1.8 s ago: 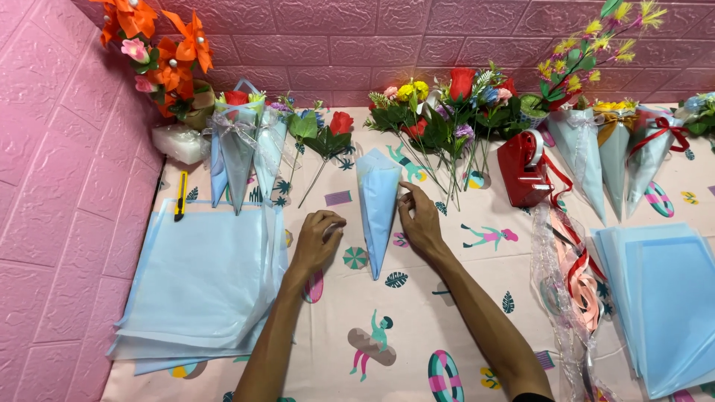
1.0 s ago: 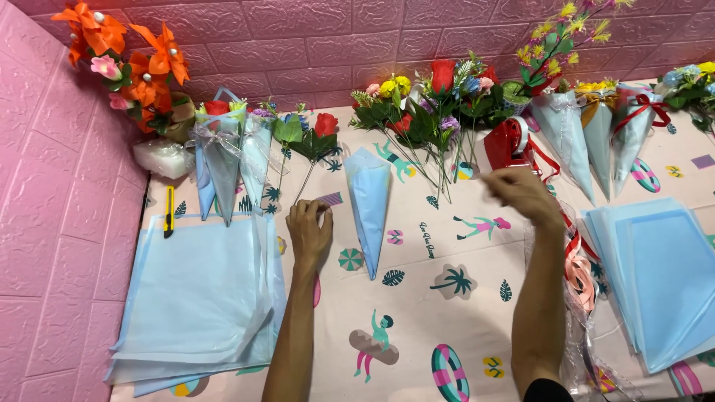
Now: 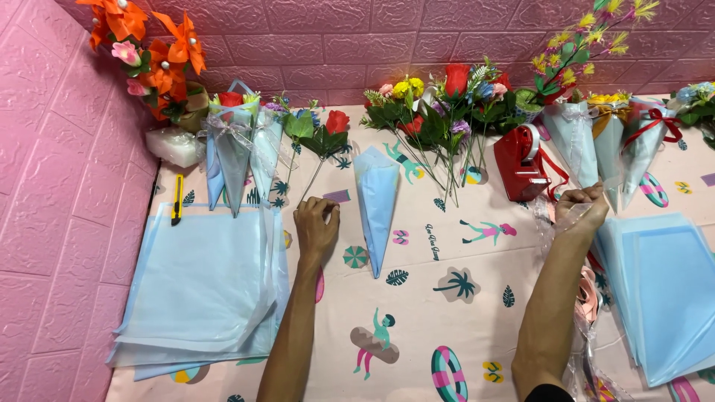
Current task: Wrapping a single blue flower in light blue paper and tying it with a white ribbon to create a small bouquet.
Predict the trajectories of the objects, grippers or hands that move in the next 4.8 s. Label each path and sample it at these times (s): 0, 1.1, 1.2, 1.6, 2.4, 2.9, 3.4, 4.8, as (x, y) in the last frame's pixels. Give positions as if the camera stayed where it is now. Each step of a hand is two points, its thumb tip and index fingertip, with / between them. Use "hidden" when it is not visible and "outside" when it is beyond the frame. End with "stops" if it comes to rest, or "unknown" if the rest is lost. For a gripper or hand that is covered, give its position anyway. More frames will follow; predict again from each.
sheer white ribbon: (562, 221) (417, 252) (413, 252) (409, 259) (405, 210) (387, 208) (391, 209) (386, 208)
left hand: (334, 207)/(335, 205) (354, 224)/(352, 202) (355, 214)/(351, 195) (365, 233)/(370, 235) (328, 209)/(335, 210) (329, 210)/(335, 210) (330, 210)/(336, 209) (317, 211)/(324, 204)
right hand: (602, 185)/(601, 183) (389, 218)/(385, 224) (384, 224)/(379, 229) (382, 228)/(378, 232) (472, 200)/(476, 192) (379, 182)/(385, 157) (373, 188)/(376, 162) (447, 198)/(444, 193)

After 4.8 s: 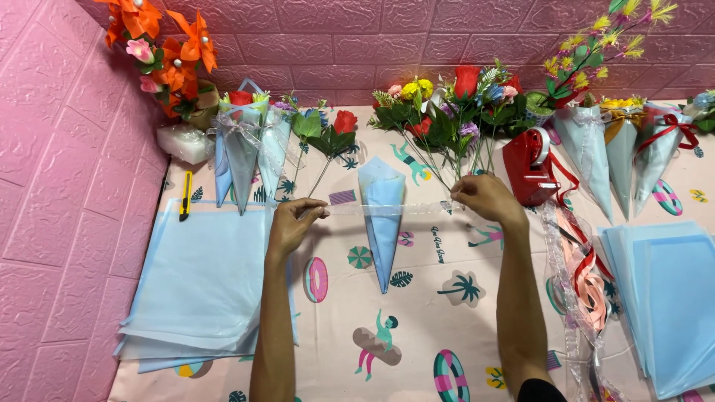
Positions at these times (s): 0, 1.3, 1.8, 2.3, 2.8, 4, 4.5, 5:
sheer white ribbon: (391, 209) (380, 228) (377, 217) (377, 210) (384, 224) (383, 204) stops
left hand: (322, 210)/(330, 204) (377, 243)/(380, 246) (363, 237)/(368, 236) (349, 205)/(358, 201) (383, 214)/(393, 200) (365, 209)/(370, 218) (335, 185)/(345, 181) (369, 191)/(378, 190)
right hand: (454, 200)/(451, 195) (386, 218)/(382, 222) (389, 211)/(388, 215) (404, 223)/(400, 225) (400, 227)/(396, 229) (412, 198)/(405, 202) (395, 198)/(391, 204) (392, 186)/(386, 192)

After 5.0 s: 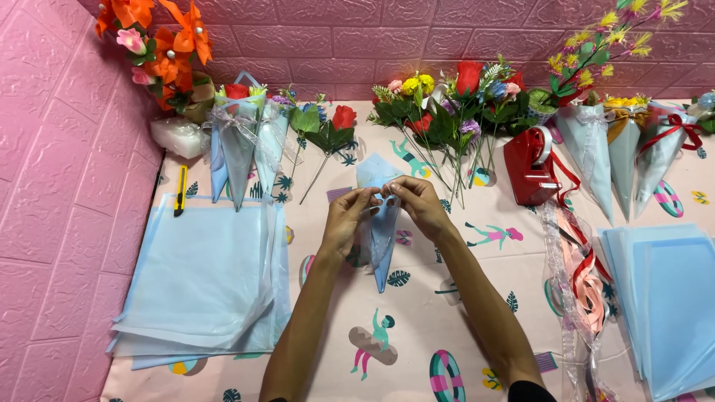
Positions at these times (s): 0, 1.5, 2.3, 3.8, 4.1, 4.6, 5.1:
left hand: (368, 190)/(377, 189) (372, 194)/(380, 194) (380, 206)/(379, 213) (377, 204)/(364, 204) (382, 207)/(374, 188) (369, 195)/(369, 193) (374, 198)/(375, 195)
right hand: (391, 186)/(384, 192) (379, 200)/(380, 195) (381, 205)/(377, 204) (375, 208)/(377, 198) (376, 200)/(380, 197) (374, 202)/(373, 202) (377, 213)/(375, 213)

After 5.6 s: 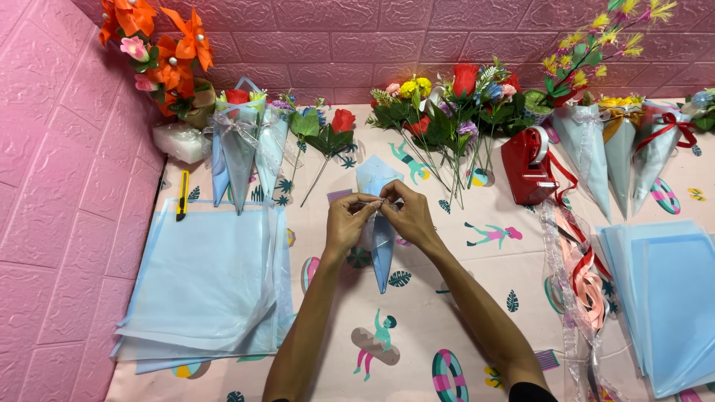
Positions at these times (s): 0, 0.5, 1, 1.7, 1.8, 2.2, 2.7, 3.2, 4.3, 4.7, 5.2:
left hand: (382, 202)/(381, 197) (372, 196)/(371, 192) (365, 193)/(369, 195) (373, 204)/(372, 203) (370, 203)/(368, 204) (351, 199)/(347, 201) (349, 189)/(349, 187) (346, 184)/(349, 178) (377, 209)/(369, 192) (386, 210)/(372, 186) (386, 212)/(373, 190)
right hand: (382, 203)/(380, 197) (379, 195)/(375, 189) (372, 194)/(373, 188) (384, 194)/(389, 178) (392, 190)/(395, 179) (401, 190)/(401, 177) (398, 196)/(368, 202) (392, 197)/(373, 183) (397, 184)/(397, 187) (387, 197)/(386, 198) (384, 197)/(383, 184)

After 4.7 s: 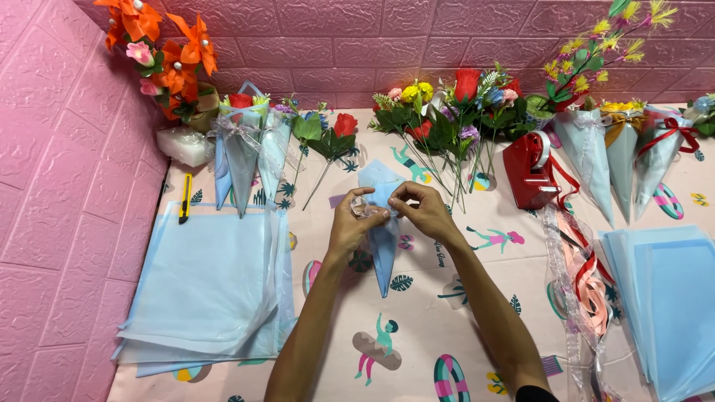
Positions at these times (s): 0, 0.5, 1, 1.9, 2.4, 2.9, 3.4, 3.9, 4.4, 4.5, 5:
left hand: (389, 215)/(374, 190) (388, 216)/(375, 194) (378, 206)/(383, 212) (381, 206)/(359, 174) (378, 208)/(364, 185) (378, 205)/(366, 188) (368, 195)/(363, 195) (383, 206)/(363, 182) (381, 207)/(378, 198) (374, 204)/(371, 198) (375, 203)/(364, 200)
right hand: (389, 201)/(388, 202) (387, 201)/(386, 188) (394, 194)/(391, 195) (389, 211)/(391, 188) (386, 228)/(381, 204) (389, 239)/(379, 215) (391, 197)/(391, 199) (381, 207)/(380, 199) (382, 212)/(383, 187) (388, 211)/(390, 181) (383, 230)/(381, 195)

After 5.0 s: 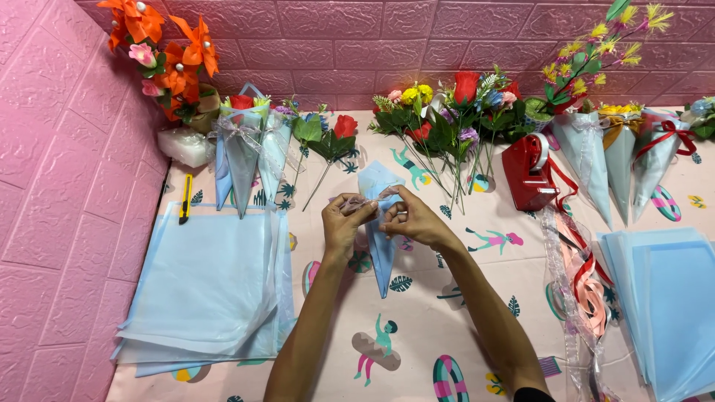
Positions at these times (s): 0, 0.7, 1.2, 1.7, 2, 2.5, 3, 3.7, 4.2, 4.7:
left hand: (375, 203)/(365, 201) (376, 200)/(368, 195) (380, 204)/(374, 196) (388, 215)/(378, 192) (372, 203)/(375, 197) (374, 202)/(371, 192) (371, 203)/(366, 195) (368, 190)/(372, 195) (381, 213)/(376, 202) (378, 210)/(371, 193)
right hand: (384, 230)/(381, 195) (388, 230)/(383, 198) (387, 200)/(387, 193) (388, 209)/(393, 193) (392, 204)/(392, 192) (389, 203)/(389, 200) (385, 223)/(383, 198) (390, 211)/(387, 205) (389, 206)/(386, 197) (390, 204)/(390, 202)

